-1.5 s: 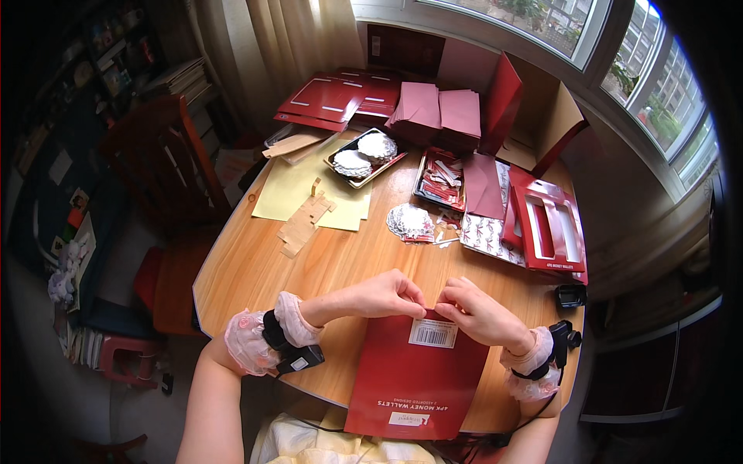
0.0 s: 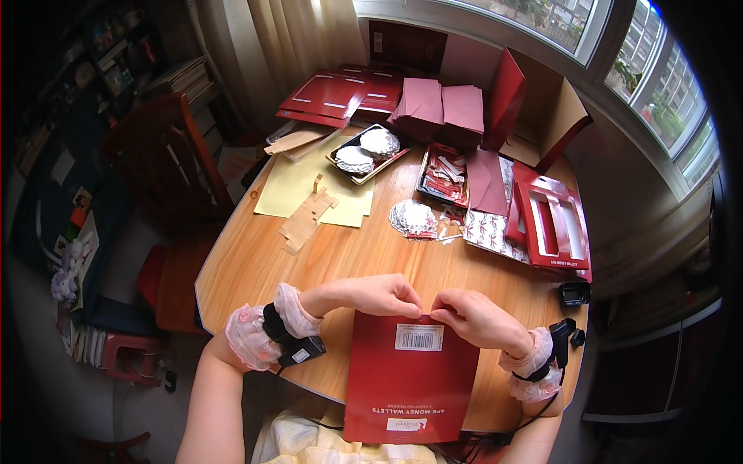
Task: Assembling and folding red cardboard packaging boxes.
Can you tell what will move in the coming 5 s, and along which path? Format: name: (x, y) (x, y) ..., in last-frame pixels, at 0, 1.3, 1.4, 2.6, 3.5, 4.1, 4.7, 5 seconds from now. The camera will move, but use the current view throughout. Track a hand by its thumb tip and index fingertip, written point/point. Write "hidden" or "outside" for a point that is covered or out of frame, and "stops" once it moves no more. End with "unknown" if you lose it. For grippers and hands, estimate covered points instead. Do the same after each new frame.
red cardboard money wallet box: (412, 378) (413, 377) (413, 377) (413, 375) (412, 374) (414, 363) stops
left hand: (418, 315)/(416, 320) (416, 321)/(414, 328) (417, 321)/(415, 327) (421, 311)/(420, 318) (420, 308)/(416, 316) (419, 299)/(423, 293) (418, 301)/(418, 286) (425, 299)/(429, 298)
right hand: (436, 315)/(439, 313) (438, 314)/(441, 312) (438, 314)/(441, 312) (431, 316)/(435, 313) (441, 312)/(437, 312) (450, 301)/(434, 291) (450, 304)/(436, 297) (448, 295)/(445, 296)

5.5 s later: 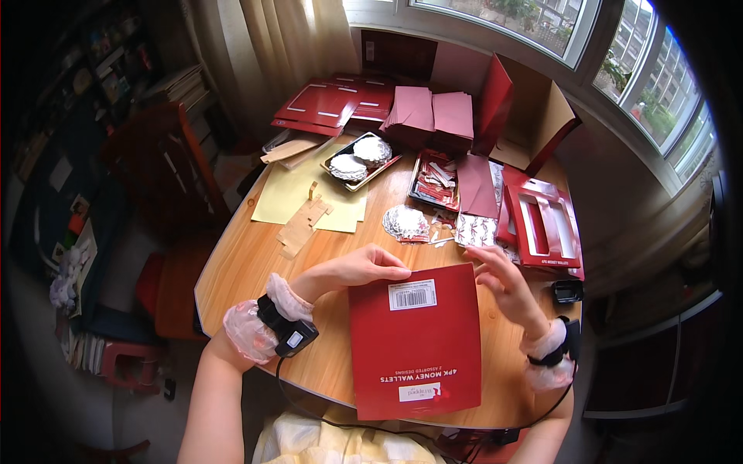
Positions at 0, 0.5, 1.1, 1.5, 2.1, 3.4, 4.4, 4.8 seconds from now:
red cardboard money wallet box: (416, 342) (439, 353) (464, 251) (455, 239) (425, 293) (428, 281) (429, 284) (438, 287)
left hand: (407, 275)/(410, 283) (410, 280)/(420, 283) (413, 280)/(426, 275) (408, 275)/(420, 272) (373, 218)/(367, 195) (399, 255)/(405, 242) (405, 260)/(406, 242) (397, 261)/(417, 262)
right hand: (475, 280)/(466, 256) (479, 309)/(475, 293) (502, 285)/(493, 283) (490, 295)/(492, 276) (486, 301)/(480, 279) (507, 289)/(486, 306) (490, 299)/(490, 313) (500, 290)/(492, 303)

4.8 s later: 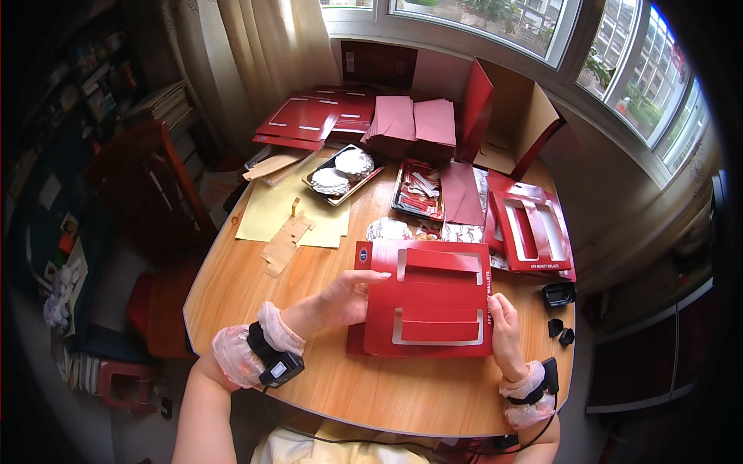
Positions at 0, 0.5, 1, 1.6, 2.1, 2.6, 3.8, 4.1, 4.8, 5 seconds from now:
red cardboard money wallet box: (426, 298) (420, 310) (425, 316) (425, 323) (421, 327) (418, 329) (419, 336) (419, 337) stops
left hand: (382, 275)/(403, 274) (392, 289)/(412, 297) (397, 291)/(419, 297) (402, 310)/(421, 313) (402, 304)/(419, 308) (402, 306)/(418, 312) (392, 305)/(410, 314) (393, 310)/(408, 317) (395, 314)/(411, 322) (389, 309)/(408, 317)
right hand: (490, 298)/(482, 311) (449, 333)/(459, 302) (437, 343)/(449, 300) (433, 347)/(447, 308) (431, 348)/(442, 314) (431, 349)/(442, 317) (425, 360)/(441, 325) (434, 360)/(445, 325) (430, 364)/(439, 331) (428, 367)/(443, 332)

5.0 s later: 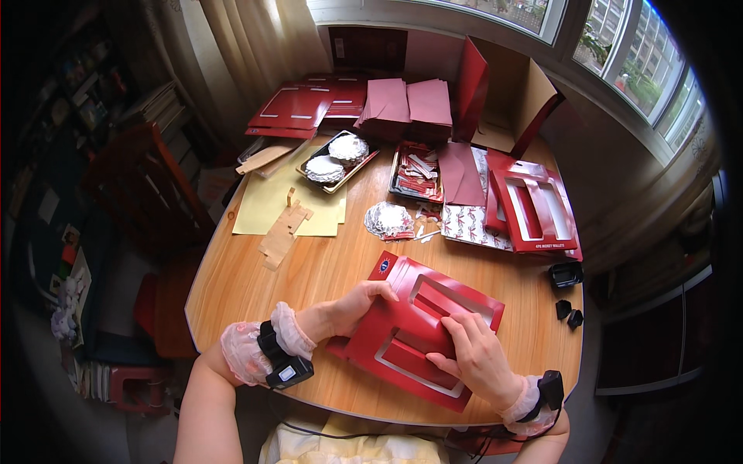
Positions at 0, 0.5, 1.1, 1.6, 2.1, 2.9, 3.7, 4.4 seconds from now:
red cardboard money wallet box: (421, 329) (428, 326) (425, 327) (422, 326) (407, 327) (404, 338) stops
left hand: (390, 297)/(411, 304) (393, 311)/(410, 316) (396, 308)/(410, 314) (396, 275)/(398, 254) (403, 336)/(427, 307) (396, 351)/(418, 329) (394, 347)/(414, 333) (390, 346)/(404, 329)
right hand: (433, 355)/(447, 318) (437, 355)/(456, 316) (439, 354)/(452, 325) (440, 343)/(447, 317) (443, 344)/(442, 311) (446, 353)/(440, 337) (446, 352)/(442, 340) (440, 356)/(442, 345)

